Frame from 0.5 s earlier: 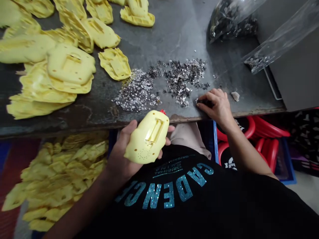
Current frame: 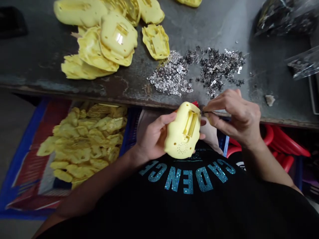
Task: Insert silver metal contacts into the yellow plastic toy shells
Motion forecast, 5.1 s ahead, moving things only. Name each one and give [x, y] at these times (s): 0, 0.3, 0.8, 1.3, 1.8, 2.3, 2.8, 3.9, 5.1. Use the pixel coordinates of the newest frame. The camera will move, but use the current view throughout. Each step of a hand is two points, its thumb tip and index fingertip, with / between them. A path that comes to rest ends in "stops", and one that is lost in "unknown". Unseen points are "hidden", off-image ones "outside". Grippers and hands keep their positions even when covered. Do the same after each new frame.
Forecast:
yellow plastic toy shell: [183, 131] [172, 136] [176, 134] [174, 136] [173, 135] [177, 138] [191, 139] [137, 102] [161, 109]
small silver metal contact: [201, 112] [193, 112] [193, 113] [195, 115] hidden hidden hidden hidden hidden
left hand: [176, 112]/[197, 112] [171, 114]/[194, 119] [176, 112]/[196, 113] [175, 112]/[196, 115] [172, 113]/[193, 105] [175, 119]/[190, 107] unknown
right hand: [205, 115]/[205, 114] [196, 115]/[197, 115] [198, 118]/[194, 117] [201, 118]/[193, 114] [196, 126]/[185, 115] [200, 122]/[193, 114] [199, 124]/[199, 113] [187, 105]/[187, 104] [202, 96]/[200, 96]

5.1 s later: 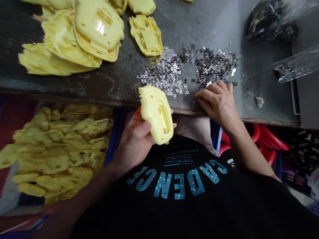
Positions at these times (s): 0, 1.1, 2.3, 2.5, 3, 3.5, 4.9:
yellow plastic toy shell: [157, 115] [176, 133] [178, 132] [179, 130] [181, 129] [186, 129] [184, 131]
small silver metal contact: [195, 101] [191, 125] [186, 126] [187, 126] [190, 126] hidden [197, 122]
left hand: [148, 121]/[159, 104] [165, 128]/[189, 114] [164, 121]/[186, 114] [170, 129]/[179, 109] [172, 127]/[179, 114] [180, 132]/[182, 113] [176, 123]/[189, 119]
right hand: [197, 98]/[195, 98] [192, 130]/[192, 128] [193, 131]/[188, 132] [189, 128]/[188, 111] [193, 129]/[194, 128] [193, 124]/[194, 127] [198, 122]/[201, 122]

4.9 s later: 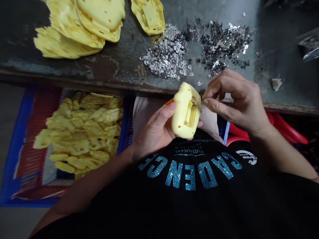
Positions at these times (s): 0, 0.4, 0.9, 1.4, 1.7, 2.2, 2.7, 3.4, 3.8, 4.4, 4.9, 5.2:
yellow plastic toy shell: [186, 111] [185, 112] [187, 114] [190, 115] [190, 114] [188, 113] [191, 114] [207, 115] [207, 109] [189, 117] [160, 98] [162, 98]
small silver metal contact: [200, 102] [198, 104] [196, 107] [197, 108] [197, 107] [195, 105] hidden hidden hidden hidden hidden hidden
left hand: [176, 100]/[192, 100] [171, 97]/[194, 98] [178, 107]/[190, 101] [180, 110]/[191, 101] [184, 110]/[190, 96] [176, 106]/[191, 98] [186, 119]/[188, 93] [202, 144]/[211, 104] [200, 139]/[204, 95] [188, 131]/[187, 94] [144, 94]/[162, 88] [153, 98]/[167, 88]
right hand: [201, 101]/[204, 102] [200, 113]/[194, 105] [202, 113]/[197, 108] [202, 108]/[205, 111] [200, 108]/[201, 111] [204, 115]/[195, 109] [199, 116]/[196, 92] [203, 122]/[220, 86] [208, 117]/[223, 82] [193, 116]/[194, 86] [199, 84]/[199, 86] [201, 81]/[202, 84]

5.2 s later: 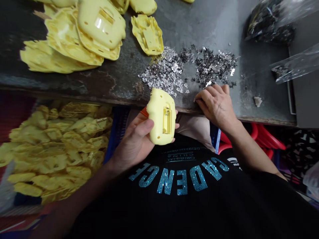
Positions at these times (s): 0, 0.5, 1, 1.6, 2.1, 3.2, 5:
yellow plastic toy shell: [161, 117] [167, 119] [172, 123] [179, 134] [182, 132] [182, 129] hidden
yellow plastic toy shell: [148, 35] [148, 35] [148, 35] [148, 35] [148, 35] [148, 35] [169, 137]
small silver metal contact: hidden [205, 112] [198, 115] [186, 122] [185, 121] hidden hidden
left hand: [154, 119]/[166, 106] [163, 123]/[170, 107] [164, 120]/[177, 109] [174, 132]/[187, 104] [174, 131]/[183, 108] [174, 133]/[181, 115] [149, 120]/[159, 106]
right hand: [196, 98]/[197, 100] [209, 112]/[206, 111] [209, 114]/[206, 117] [188, 121]/[191, 124] [187, 121]/[189, 124] [188, 125]/[185, 105] [177, 135]/[173, 127]

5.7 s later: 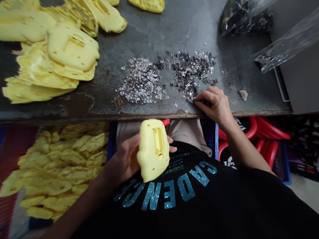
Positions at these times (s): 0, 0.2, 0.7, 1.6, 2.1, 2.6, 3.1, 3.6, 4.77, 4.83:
yellow plastic toy shell: [154, 149] [155, 147] [157, 139] [142, 156] [146, 154] [140, 159] [147, 158] [149, 155] [134, 136] [133, 135]
small silver metal contact: [193, 101] [199, 103] [202, 100] [168, 119] [169, 124] [168, 125] hidden hidden hidden hidden
left hand: [140, 132]/[164, 131] [145, 137]/[163, 126] [149, 125]/[167, 118] [150, 129]/[174, 130] [150, 129]/[176, 123] [149, 129]/[175, 130] [147, 131]/[179, 120] [155, 135]/[167, 121] unknown
right hand: [196, 101]/[195, 103] [204, 103]/[201, 102] [206, 100]/[204, 100] [175, 127]/[171, 125] [175, 132]/[167, 129] [179, 128]/[165, 126] [177, 131]/[162, 129] [172, 131]/[167, 120] [168, 145]/[165, 139] [173, 135]/[172, 128]

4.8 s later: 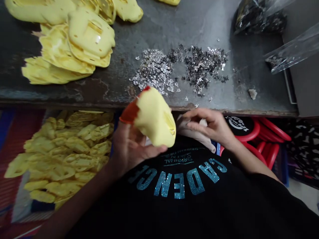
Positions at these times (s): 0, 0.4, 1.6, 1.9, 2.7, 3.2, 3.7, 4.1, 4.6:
yellow plastic toy shell: [155, 118] [154, 113] [172, 129] [173, 128] [174, 128] [175, 130] [175, 132] [174, 132] [177, 134]
small silver metal contact: hidden [196, 109] [176, 117] [174, 118] hidden hidden hidden hidden hidden
left hand: [158, 142]/[152, 108] [146, 118]/[159, 106] [157, 124]/[177, 108] [157, 125]/[178, 108] [158, 122]/[184, 113] [160, 126]/[184, 116] [158, 130]/[185, 119] [157, 130]/[184, 117] [166, 136]/[176, 110]
right hand: [184, 126]/[182, 120] [197, 110]/[196, 110] [177, 121]/[181, 120] [173, 121]/[180, 121] [179, 130]/[172, 120] [184, 132]/[170, 124] [183, 136]/[172, 127] [187, 127]/[173, 127] [182, 130]/[174, 112]

